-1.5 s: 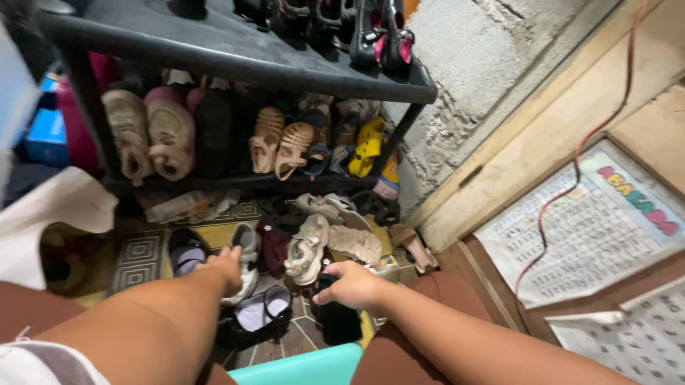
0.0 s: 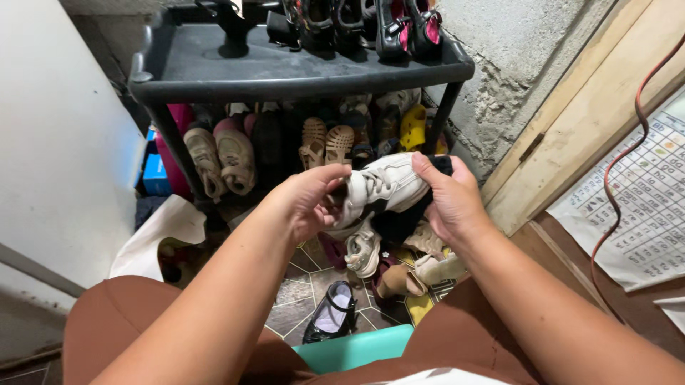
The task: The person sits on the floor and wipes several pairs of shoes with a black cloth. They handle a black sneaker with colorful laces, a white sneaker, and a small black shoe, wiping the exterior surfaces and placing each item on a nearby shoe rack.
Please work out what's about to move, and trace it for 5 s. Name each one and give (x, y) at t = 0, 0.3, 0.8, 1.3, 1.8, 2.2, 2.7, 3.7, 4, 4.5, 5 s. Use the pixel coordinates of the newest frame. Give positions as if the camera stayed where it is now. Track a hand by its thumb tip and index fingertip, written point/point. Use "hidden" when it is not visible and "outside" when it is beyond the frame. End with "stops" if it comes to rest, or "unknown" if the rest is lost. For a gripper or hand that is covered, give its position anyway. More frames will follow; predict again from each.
white sneaker with black stripe: (380, 190) (380, 183) (359, 151) (349, 143) (348, 137) (344, 132) (336, 144) (348, 178) (351, 160) (336, 168) (336, 155)
black cloth: (405, 214) (407, 206) (424, 128) (408, 140) (411, 136) (405, 132) (400, 127) (412, 195) (412, 152) (389, 115) (382, 107)
left hand: (352, 164)/(357, 174) (357, 153)/(373, 157) (369, 148)/(314, 109) (358, 133)/(308, 99) (363, 122)/(312, 93) (365, 116)/(312, 84) (375, 136)/(318, 89) (371, 154)/(333, 107) (355, 130)/(305, 105) (307, 124)/(314, 119) (312, 117)/(320, 107)
right hand: (419, 155)/(421, 157) (416, 145)/(423, 144) (418, 118)/(434, 113) (396, 134)/(416, 122) (410, 127)/(429, 112) (399, 123)/(419, 108) (400, 114)/(408, 100) (417, 131)/(403, 133) (429, 115)/(418, 110) (359, 148)/(351, 104) (366, 139)/(358, 94)

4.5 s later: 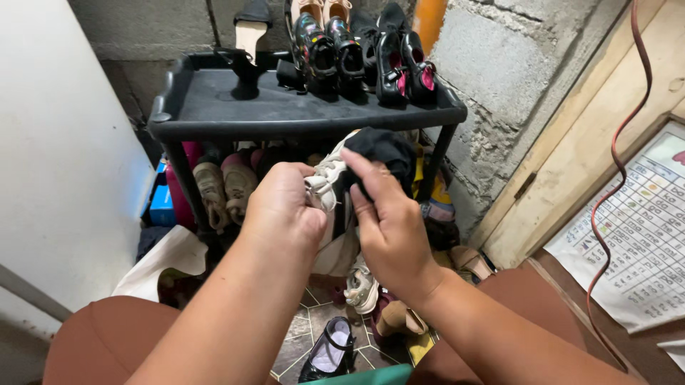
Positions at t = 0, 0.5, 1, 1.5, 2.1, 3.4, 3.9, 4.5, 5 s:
white sneaker with black stripe: (337, 203) (337, 192) (345, 165) (354, 180) (349, 185) (356, 188) (366, 192) (352, 190) (336, 171)
black cloth: (383, 158) (377, 151) (374, 147) (389, 143) (411, 148) (388, 178) (404, 185) (397, 198) (407, 192)
left hand: (311, 165)/(318, 160) (316, 158)/(322, 149) (326, 138)/(335, 124) (342, 152)/(355, 138) (330, 156)/(343, 143) (343, 162)/(352, 156) (346, 170)/(354, 167) (333, 177)/(318, 152) (339, 165)/(310, 112)
right hand: (358, 186)/(350, 149) (364, 179)/(356, 141) (371, 155)/(377, 105) (381, 158)/(403, 107) (444, 105)/(415, 87) (393, 145)/(392, 116) (410, 136)/(398, 135) (411, 144)/(393, 141) (414, 143)/(399, 136)

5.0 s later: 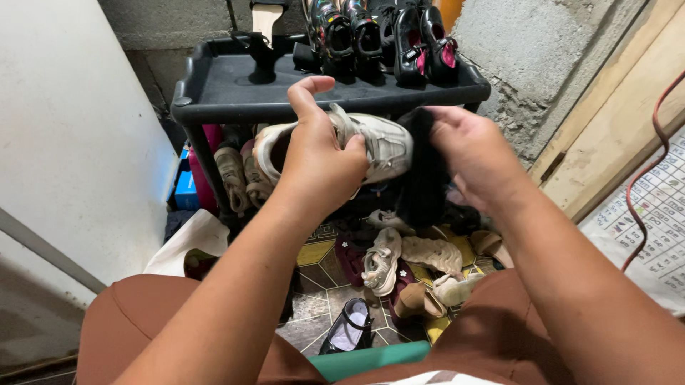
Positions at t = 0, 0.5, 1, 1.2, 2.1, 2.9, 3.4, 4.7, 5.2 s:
white sneaker with black stripe: (351, 147) (364, 143) (368, 161) (355, 159) (344, 153) (318, 146) (334, 150) (336, 143) (343, 149)
black cloth: (424, 169) (437, 170) (431, 200) (444, 152) (399, 209) (359, 182) (377, 171) (396, 115) (377, 125)
left hand: (354, 141)/(325, 88) (371, 138)/(338, 75) (390, 148)/(357, 97) (367, 150)/(341, 97) (341, 119)/(356, 123) (324, 115)/(329, 142) (320, 106)/(342, 125) (302, 87)/(356, 104) (322, 93)/(374, 118)
right hand: (430, 118)/(416, 112) (444, 109)/(427, 108) (423, 132)/(407, 152) (457, 101)/(438, 111) (397, 131)/(384, 158) (366, 152)/(342, 104) (383, 153)/(371, 99) (399, 103)/(388, 73) (381, 109)/(355, 106)

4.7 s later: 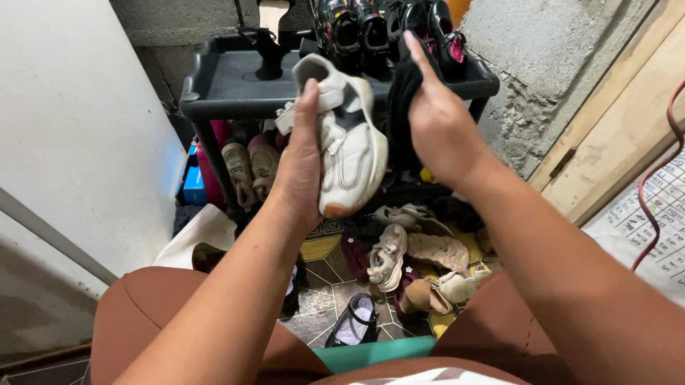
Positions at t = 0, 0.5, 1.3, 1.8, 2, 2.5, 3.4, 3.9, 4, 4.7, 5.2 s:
white sneaker with black stripe: (342, 139) (349, 146) (354, 150) (352, 154) (358, 159) (363, 161) (364, 160) (365, 156) (364, 157) (351, 160) (328, 147)
black cloth: (402, 112) (383, 122) (386, 122) (385, 111) (373, 137) (384, 150) (452, 120) (444, 142) (433, 150) (367, 149) (343, 163)
left hand: (309, 83)/(362, 100) (329, 89)/(381, 115) (336, 82)/(386, 122) (299, 99)/(338, 150) (322, 98)/(332, 150) (338, 102)/(333, 152) (335, 96)/(385, 146) (334, 100)/(373, 141) (318, 74)/(322, 104) (326, 88)/(352, 127) (277, 82)/(321, 141)
right hand: (405, 100)/(395, 70) (388, 105)/(361, 102) (408, 127)/(387, 117) (392, 87)/(392, 56) (361, 131)/(360, 102) (375, 114)/(376, 86) (450, 75)/(460, 60) (429, 92)/(408, 103) (424, 96)/(400, 105) (370, 123)/(358, 140) (357, 144)/(353, 124)

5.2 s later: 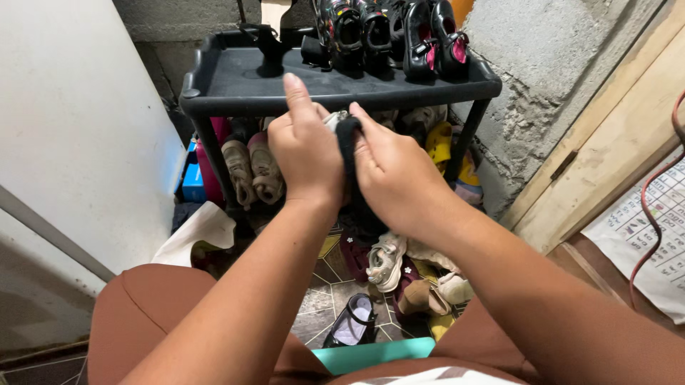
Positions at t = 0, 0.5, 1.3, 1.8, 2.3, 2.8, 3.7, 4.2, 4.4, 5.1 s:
white sneaker with black stripe: (337, 144) (321, 142) (343, 138) (337, 133) (332, 131) (346, 137) (316, 145) (334, 142) (334, 141) (351, 144)
black cloth: (351, 160) (366, 177) (368, 180) (361, 184) (357, 182) (375, 177) (354, 175) (370, 161) (373, 169) (396, 151)
left hand: (288, 77)/(330, 138) (252, 71)/(310, 119) (278, 65)/(333, 126) (271, 64)/(323, 119) (265, 73)/(324, 109) (288, 87)/(337, 115) (256, 96)/(294, 106) (293, 49)/(295, 106) (283, 46)/(298, 115) (298, 48)/(314, 119)
right hand: (366, 142)/(362, 121) (374, 138)/(361, 133) (383, 127)/(360, 126) (361, 144)/(352, 122) (360, 148)/(362, 118) (386, 124)/(380, 120) (370, 166)/(347, 143) (382, 134)/(356, 112) (377, 142)/(358, 131) (387, 128)/(385, 111)

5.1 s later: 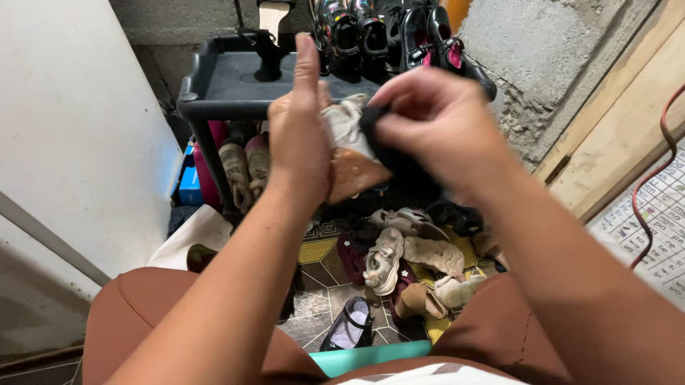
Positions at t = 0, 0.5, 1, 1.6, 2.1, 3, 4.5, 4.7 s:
white sneaker with black stripe: (349, 144) (346, 140) (346, 127) (341, 140) (366, 133) (377, 139) (394, 138) (392, 131)
black cloth: (394, 152) (395, 173) (366, 212) (352, 214) (372, 221) (404, 161) (441, 161) (447, 148)
left hand: (298, 49)/(313, 119) (296, 30)/(303, 101) (302, 30)/(297, 113) (308, 65)/(312, 130) (347, 76)/(352, 113) (377, 96)/(359, 130) (396, 117)/(368, 125) (388, 120)/(363, 121)
right hand: (385, 129)/(383, 112) (384, 130)/(386, 127) (397, 139)/(373, 153) (380, 157)/(352, 163) (381, 115)/(342, 134) (418, 115)/(420, 99) (471, 69)/(445, 78) (477, 66)/(451, 74)

